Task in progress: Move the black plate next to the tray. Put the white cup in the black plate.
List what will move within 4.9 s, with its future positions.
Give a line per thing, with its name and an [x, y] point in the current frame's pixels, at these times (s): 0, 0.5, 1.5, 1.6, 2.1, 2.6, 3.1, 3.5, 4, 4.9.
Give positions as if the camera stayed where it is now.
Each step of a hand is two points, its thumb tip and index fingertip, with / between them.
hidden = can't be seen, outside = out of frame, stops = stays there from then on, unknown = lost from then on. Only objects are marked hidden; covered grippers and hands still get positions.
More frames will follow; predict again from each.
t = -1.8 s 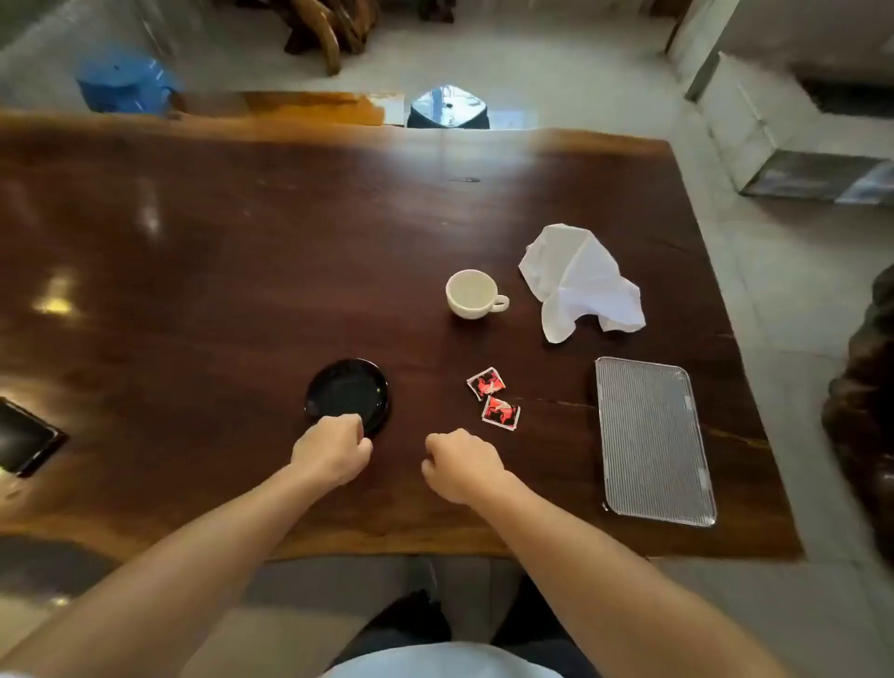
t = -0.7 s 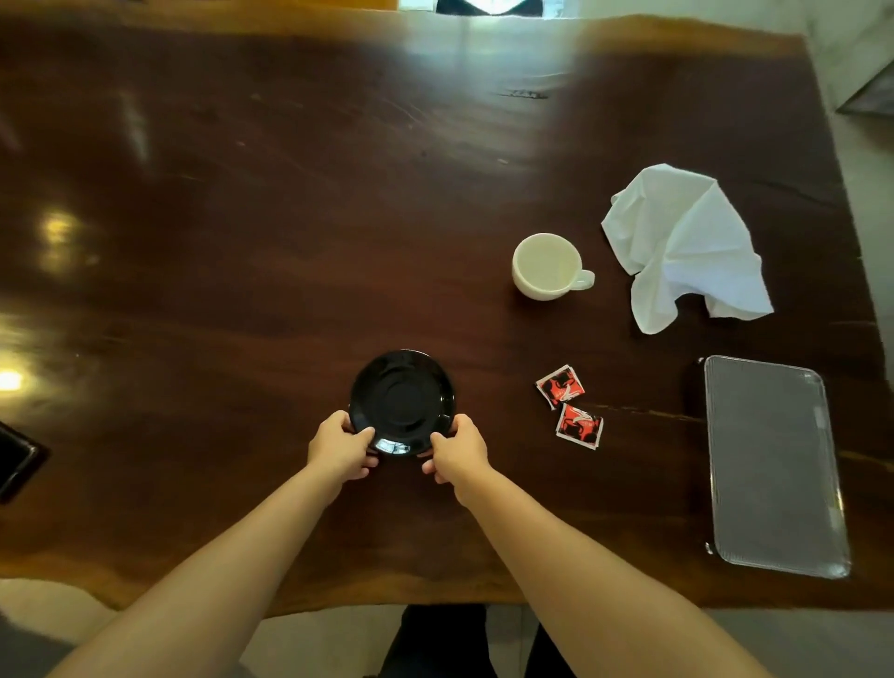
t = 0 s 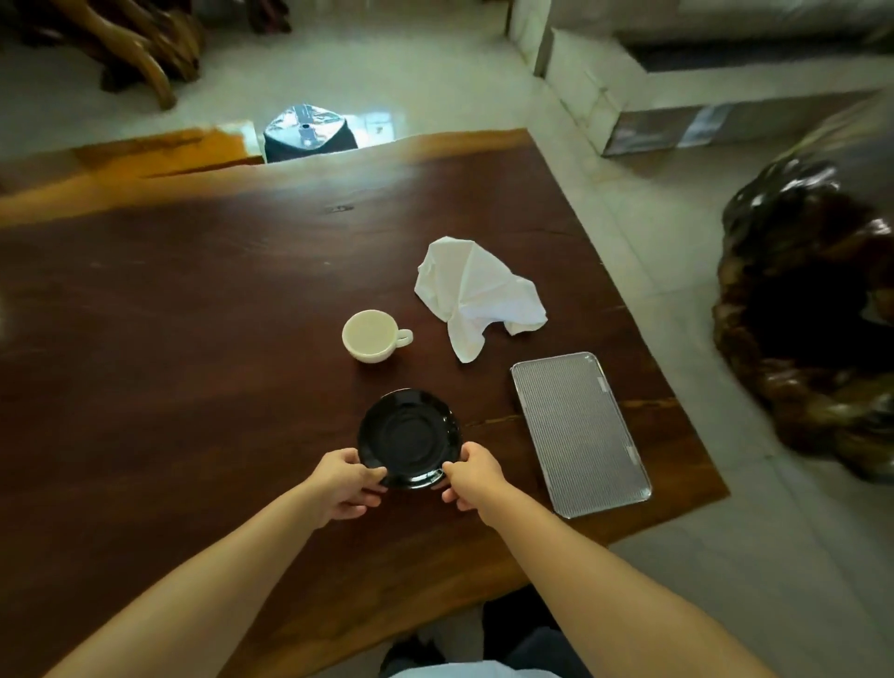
black plate: [409, 438] [506, 406] [543, 384] [527, 388] [482, 410] [478, 440] [488, 450] stops
white cup: [370, 335] [370, 335] [370, 335] [370, 335] [370, 335] [370, 335] [370, 335] [370, 335] [369, 335] [424, 362]
left hand: [383, 473]/[379, 469] [482, 432]/[478, 430] [528, 409]/[521, 410] [513, 413]/[507, 415] [472, 436]/[466, 437] [464, 461]/[459, 461] [473, 474]/[466, 478] [436, 439]/[425, 448] [358, 370]/[345, 357] [426, 392]/[411, 346]
right hand: [448, 463]/[447, 461] [542, 433]/[539, 432] [582, 403]/[578, 398] [567, 407]/[563, 402] [524, 424]/[519, 422] [526, 460]/[522, 456] [535, 467]/[533, 475] [496, 416]/[492, 427] [403, 327]/[396, 312] [419, 393]/[429, 342]

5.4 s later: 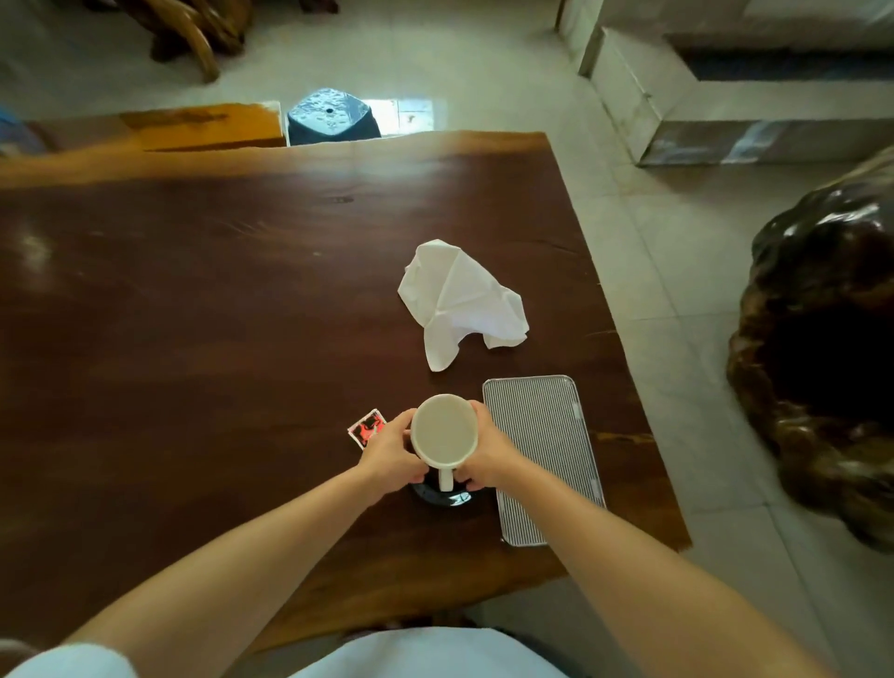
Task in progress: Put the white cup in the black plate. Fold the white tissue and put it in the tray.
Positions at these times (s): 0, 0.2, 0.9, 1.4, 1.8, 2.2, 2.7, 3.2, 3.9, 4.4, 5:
white cup: [444, 432] [447, 458] stops
white tissue: [458, 301] [458, 301] [458, 301] [458, 301] [458, 301] [457, 299] [445, 303] [464, 305] [466, 306] [449, 215] [430, 284]
left hand: [427, 470]/[433, 414] [439, 492]/[435, 438] [432, 484]/[430, 435] [400, 417]/[408, 399] [437, 365]/[441, 357] [442, 373]/[440, 351] [388, 336]/[390, 344] [341, 259]/[347, 261] [332, 186]/[331, 192] [301, 45]/[297, 49] [313, 331]/[318, 332]
right hand: [442, 465]/[458, 406] [445, 491]/[462, 429] [436, 472]/[458, 427] [481, 402]/[479, 389] [491, 350]/[489, 331] [505, 354]/[502, 330] [508, 343]/[502, 346] [581, 282]/[564, 278] [661, 258]/[643, 257] [667, 116]/[641, 127] [580, 305]/[563, 305]

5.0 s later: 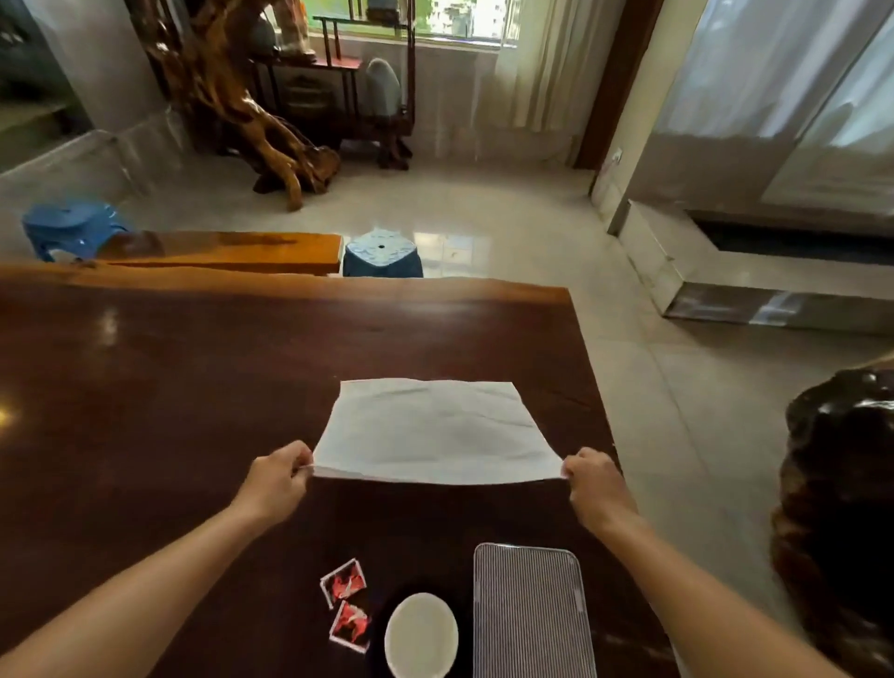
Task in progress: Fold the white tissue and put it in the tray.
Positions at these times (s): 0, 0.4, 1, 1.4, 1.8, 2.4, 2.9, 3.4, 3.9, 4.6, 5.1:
white tissue: [433, 432] [427, 488] [427, 482] [427, 465] [428, 469] [424, 468] [436, 455] [444, 453] [447, 460] [438, 474] [428, 391]
left hand: [306, 471]/[310, 475] [317, 497]/[318, 499] [337, 421]/[334, 426] [337, 405]/[333, 412] [330, 408]/[324, 408] [368, 482]/[357, 448] [394, 485]/[374, 452] [398, 496]/[389, 478] [423, 426]/[442, 414] [404, 441]/[399, 441] [371, 362]/[382, 360]
right hand: [584, 481]/[566, 477] [546, 478]/[537, 480] [516, 425]/[516, 434] [522, 403]/[517, 412] [522, 408]/[526, 407] [436, 468]/[442, 439] [498, 416]/[525, 398] [511, 408]/[516, 406] [456, 476]/[472, 462] [486, 470]/[486, 474] [488, 366]/[488, 368]

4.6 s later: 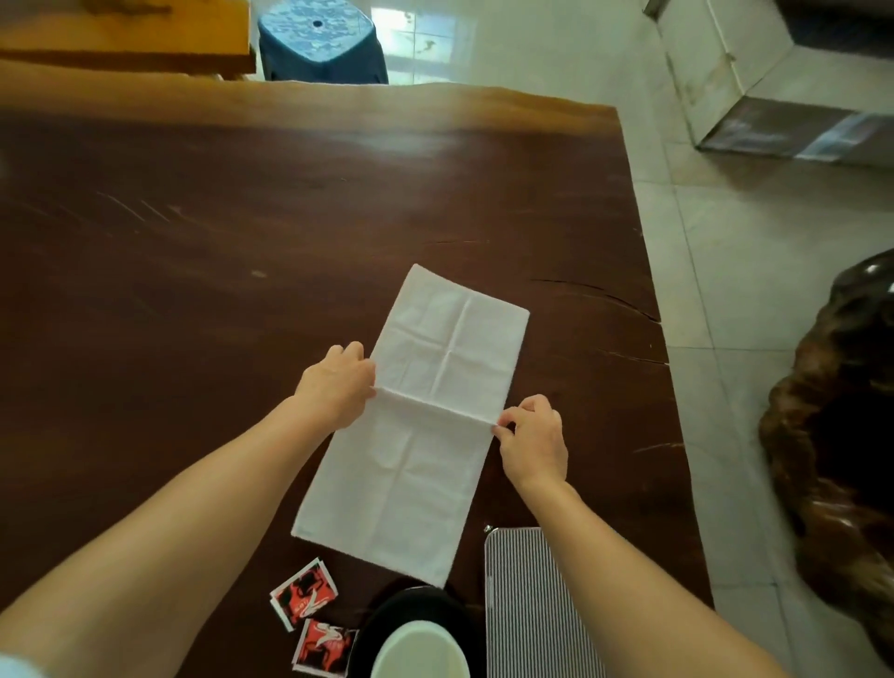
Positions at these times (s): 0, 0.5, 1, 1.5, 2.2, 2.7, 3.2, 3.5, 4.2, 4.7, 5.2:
white tissue: [426, 412] [407, 328] [382, 393] [379, 333] [372, 417] [371, 404] [388, 399] [387, 403] [381, 416] stops
left hand: [375, 382]/[367, 379] [290, 295]/[313, 288] [290, 328]/[284, 328] [283, 372]/[272, 364] [309, 421]/[302, 426] [304, 373]/[303, 391] [326, 376]/[317, 371] [331, 383]/[310, 374] [316, 408]/[324, 403] [367, 428]/[347, 379] [360, 427]/[332, 379]
right hand: [497, 420]/[497, 425] [527, 294]/[527, 300] [504, 333]/[509, 343] [494, 350]/[494, 353] [448, 385]/[452, 391] [442, 359]/[444, 368] [442, 387]/[465, 376] [450, 387]/[454, 381] [437, 388]/[440, 387] [385, 404]/[386, 368] [406, 398]/[421, 353]

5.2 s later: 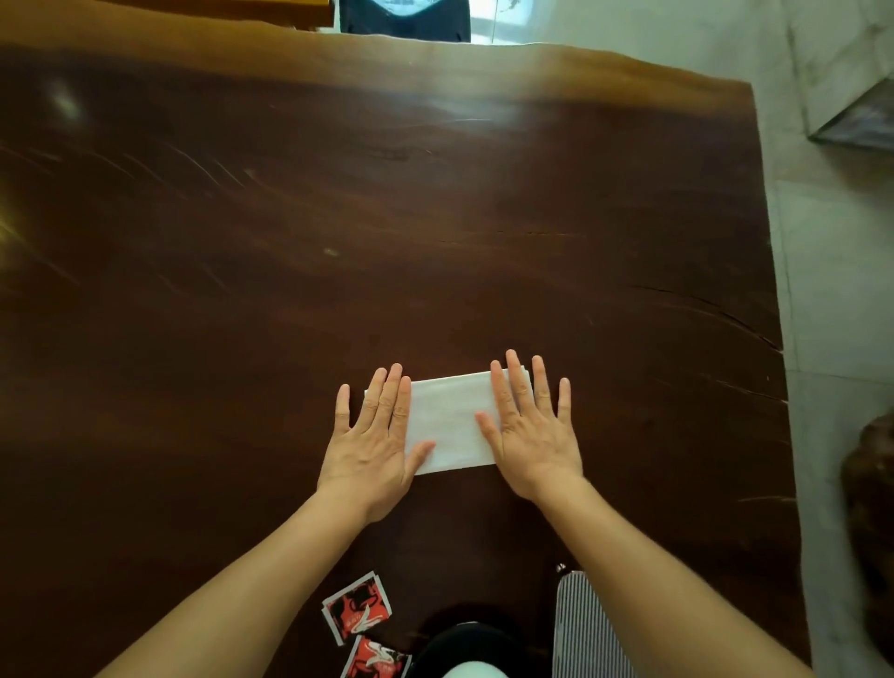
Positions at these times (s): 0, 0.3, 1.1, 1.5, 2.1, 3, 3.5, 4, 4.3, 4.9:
white tissue: [451, 421] [469, 447] [467, 453] [520, 497] outside outside outside outside outside outside
left hand: [429, 435]/[401, 376] [433, 449]/[403, 443] [440, 458]/[437, 438] [494, 441]/[487, 441] outside outside outside outside outside outside
right hand: [481, 409]/[502, 360] [516, 412]/[542, 374] [500, 461]/[503, 450] [572, 462]/[572, 457] outside outside outside outside outside outside

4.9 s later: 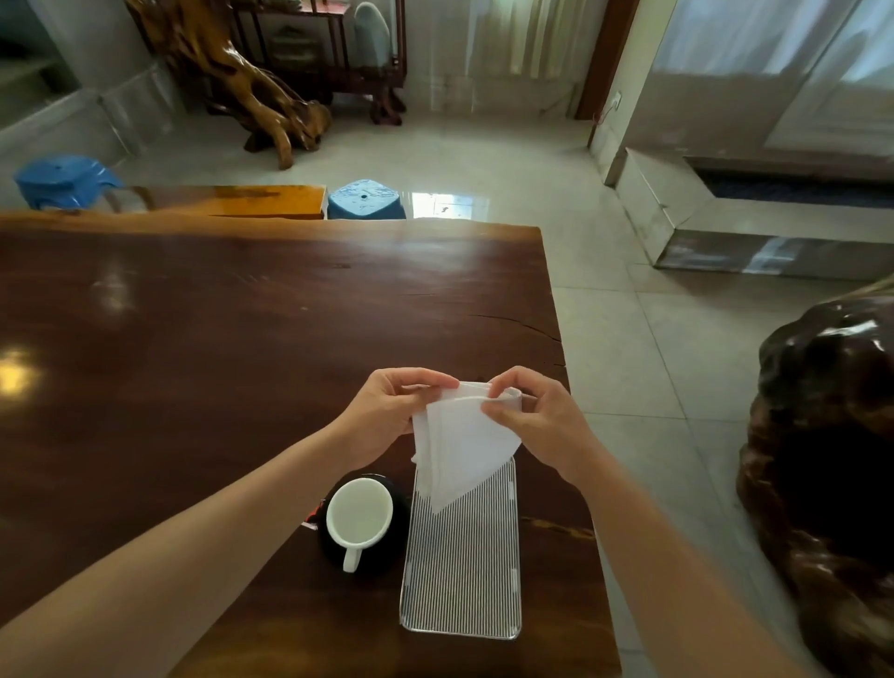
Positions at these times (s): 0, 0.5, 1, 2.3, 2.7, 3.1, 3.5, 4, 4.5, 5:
white tissue: [464, 438] [467, 435] [471, 428] [478, 463] [468, 452] [481, 456] [484, 446] [485, 455] [488, 495] [475, 479]
left hand: [439, 393]/[458, 389] [436, 387]/[444, 377] [448, 400]/[441, 387] [489, 424]/[474, 411] [458, 435]/[457, 417] [447, 432]/[467, 425] [452, 418]/[474, 389] [449, 408]/[470, 416] [475, 456]/[474, 460] [454, 470]/[453, 456]
right hand: [482, 400]/[487, 398] [488, 391]/[489, 391] [478, 386]/[477, 371] [516, 358]/[520, 354] [499, 429]/[494, 417] [513, 431]/[517, 422] [513, 405]/[493, 406] [506, 424]/[510, 413] [522, 449]/[509, 465] [488, 474]/[499, 456]

